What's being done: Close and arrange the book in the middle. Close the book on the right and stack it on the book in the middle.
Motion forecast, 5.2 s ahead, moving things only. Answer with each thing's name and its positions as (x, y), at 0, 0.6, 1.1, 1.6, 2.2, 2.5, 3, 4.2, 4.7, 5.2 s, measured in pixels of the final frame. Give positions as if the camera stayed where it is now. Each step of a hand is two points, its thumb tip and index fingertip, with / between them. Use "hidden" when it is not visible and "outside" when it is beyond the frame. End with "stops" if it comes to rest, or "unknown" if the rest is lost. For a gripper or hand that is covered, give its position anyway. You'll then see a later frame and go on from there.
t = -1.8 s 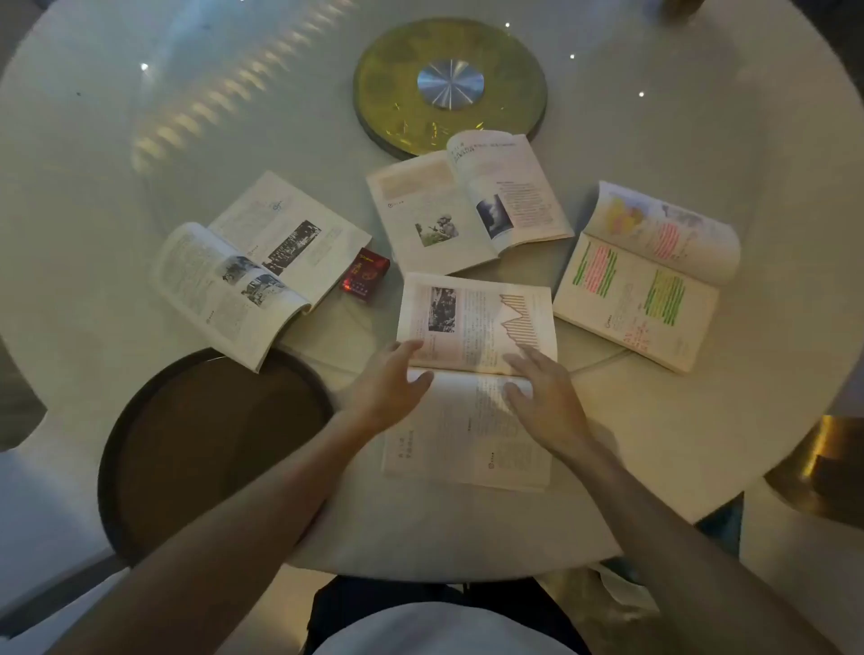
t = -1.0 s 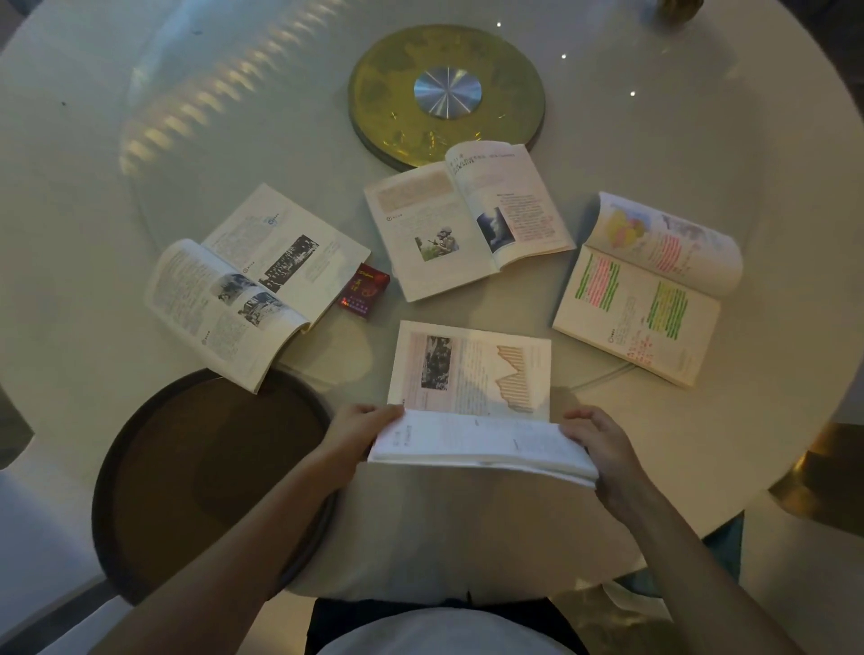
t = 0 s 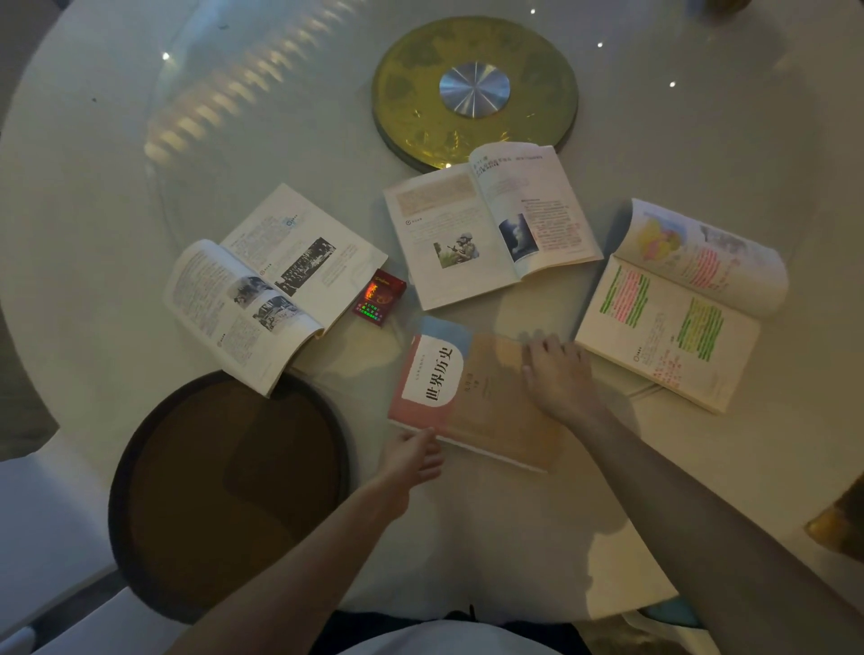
Chinese History textbook with horse chariot cover: (683, 294) (683, 294) (683, 294) (674, 300) (660, 370) (681, 336) (665, 330) (647, 383) (524, 394) (482, 405)
left hand: (436, 429)/(437, 442) (437, 392)/(435, 383) (561, 337)/(539, 325) (616, 331)/(585, 321) (594, 386)/(590, 390) (615, 303)/(618, 322) (607, 314)/(598, 323) (610, 370)/(602, 367) (469, 394)/(468, 393) (441, 420)/(435, 402)
right hand: (529, 367)/(532, 338) (542, 433)/(546, 432) (671, 385)/(677, 385) (721, 382)/(729, 388) (757, 448)/(763, 431) (834, 370)/(798, 366) (755, 333)/(754, 344) (704, 401)/(693, 400) (576, 404)/(568, 408) (535, 419)/(525, 415)

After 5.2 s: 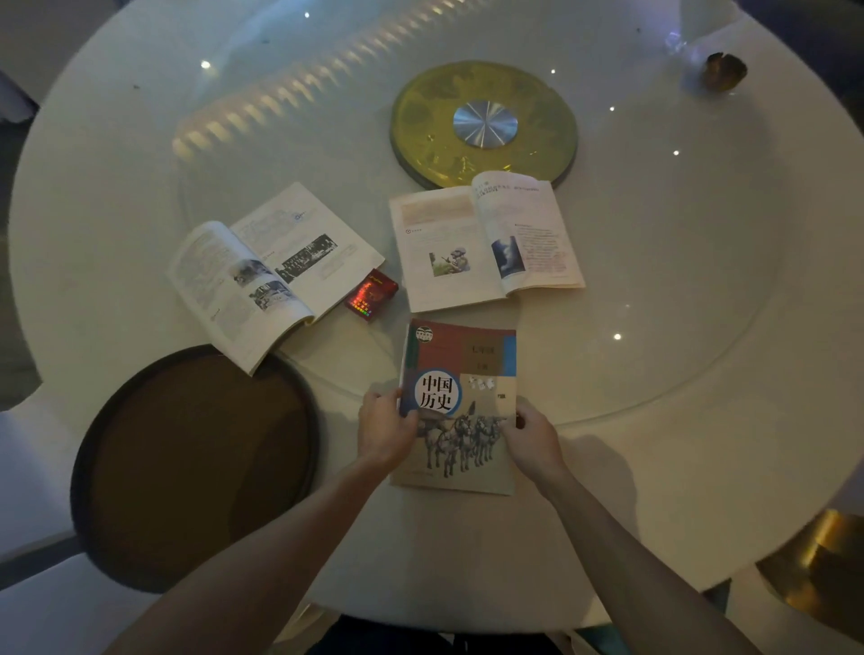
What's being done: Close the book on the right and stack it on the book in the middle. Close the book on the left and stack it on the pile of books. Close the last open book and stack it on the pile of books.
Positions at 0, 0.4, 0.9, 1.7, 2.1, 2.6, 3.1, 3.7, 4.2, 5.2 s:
Chinese History textbook with yellow relief cover: (274, 274) (274, 274) (274, 274) (273, 276) (272, 265) (268, 273) (253, 265) (374, 290) (461, 400) (457, 409)
left hand: (416, 412)/(413, 396) (423, 422)/(419, 407) (337, 346)/(326, 336) (207, 304)/(197, 317) (213, 247)/(212, 247) (239, 287)/(230, 293) (205, 260)/(199, 264) (316, 285)/(317, 283) (414, 401)/(409, 405) (451, 274)/(416, 285)
right hand: (506, 423)/(497, 419) (502, 426)/(505, 432) (439, 330)/(447, 312) (328, 249)/(345, 235) (324, 257)/(333, 253) (302, 248)/(311, 277) (286, 269)/(290, 283) (413, 312)/(411, 307) (504, 411)/(494, 404) (565, 269)/(572, 270)

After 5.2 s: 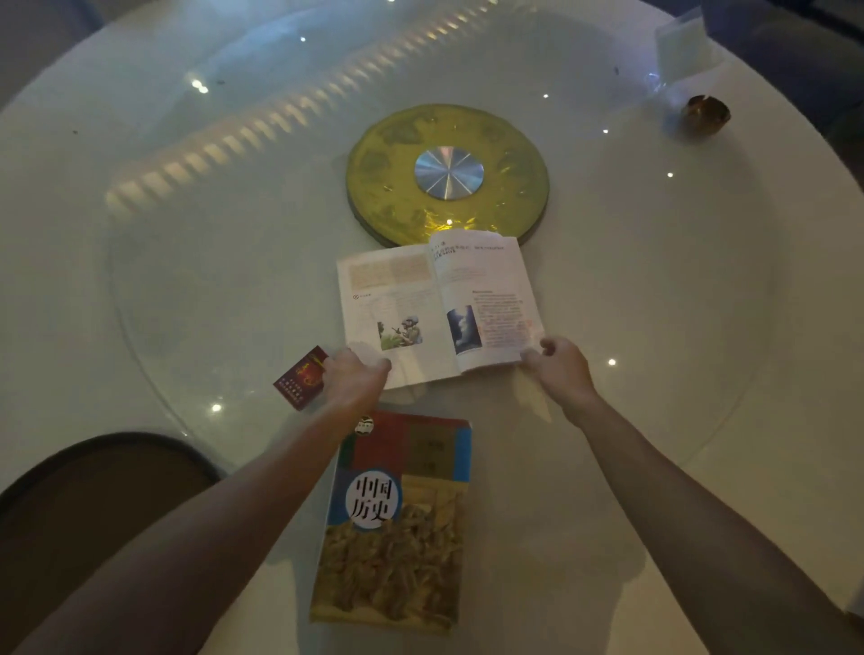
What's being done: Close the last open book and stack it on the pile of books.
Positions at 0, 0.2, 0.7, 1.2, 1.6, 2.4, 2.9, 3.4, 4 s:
World History textbook with pink and blue cover: (440, 308) (439, 311) (436, 312) (438, 303) (409, 308) (410, 320) (400, 299) (421, 327) (407, 484)
left hand: (391, 358)/(358, 362) (389, 352)/(351, 357) (387, 347)/(353, 353) (382, 321)/(385, 318) (370, 296)/(393, 319) (376, 336)/(377, 350) (398, 288)/(402, 304) (385, 330)/(395, 320) (368, 473)/(376, 450)
right hand: (523, 352)/(534, 349) (523, 320)/(541, 317) (496, 308)/(517, 325) (502, 299)/(505, 302) (437, 302)/(424, 300) (455, 331)/(456, 324) (410, 339)/(397, 312) (444, 400)/(424, 378) (446, 481)/(442, 480)

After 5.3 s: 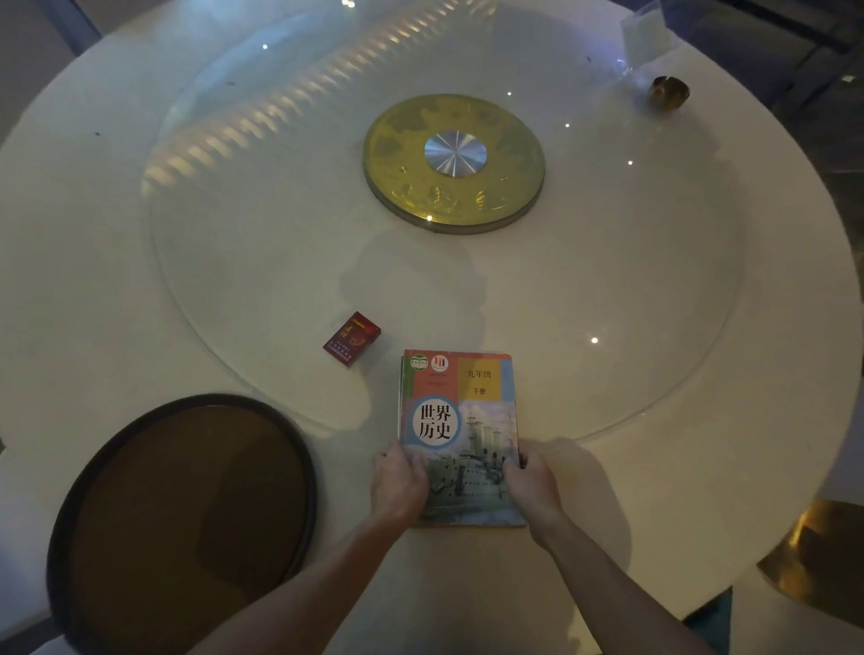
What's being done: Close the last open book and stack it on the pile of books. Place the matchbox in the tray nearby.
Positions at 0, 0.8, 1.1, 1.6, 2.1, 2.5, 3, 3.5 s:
World History textbook with pink and blue cover: (459, 438) (465, 354) (463, 353) (459, 354) stops
small red matchbox: (352, 339) (352, 339) (352, 339) (352, 339) (345, 340) (320, 352) (214, 450) (221, 469)
left hand: (415, 456)/(406, 456) (434, 375)/(427, 377) (426, 365)/(416, 363) (424, 365)/(413, 354) (330, 348)/(301, 349) (301, 363)/(300, 360) (185, 473)/(178, 470) (204, 490)/(188, 484)
right hand: (508, 450)/(505, 465) (513, 372)/(511, 387) (511, 362)/(513, 382) (503, 359)/(500, 369) (385, 330)/(381, 313) (337, 356)/(337, 354) (224, 442)/(233, 431) (228, 465)/(242, 432)

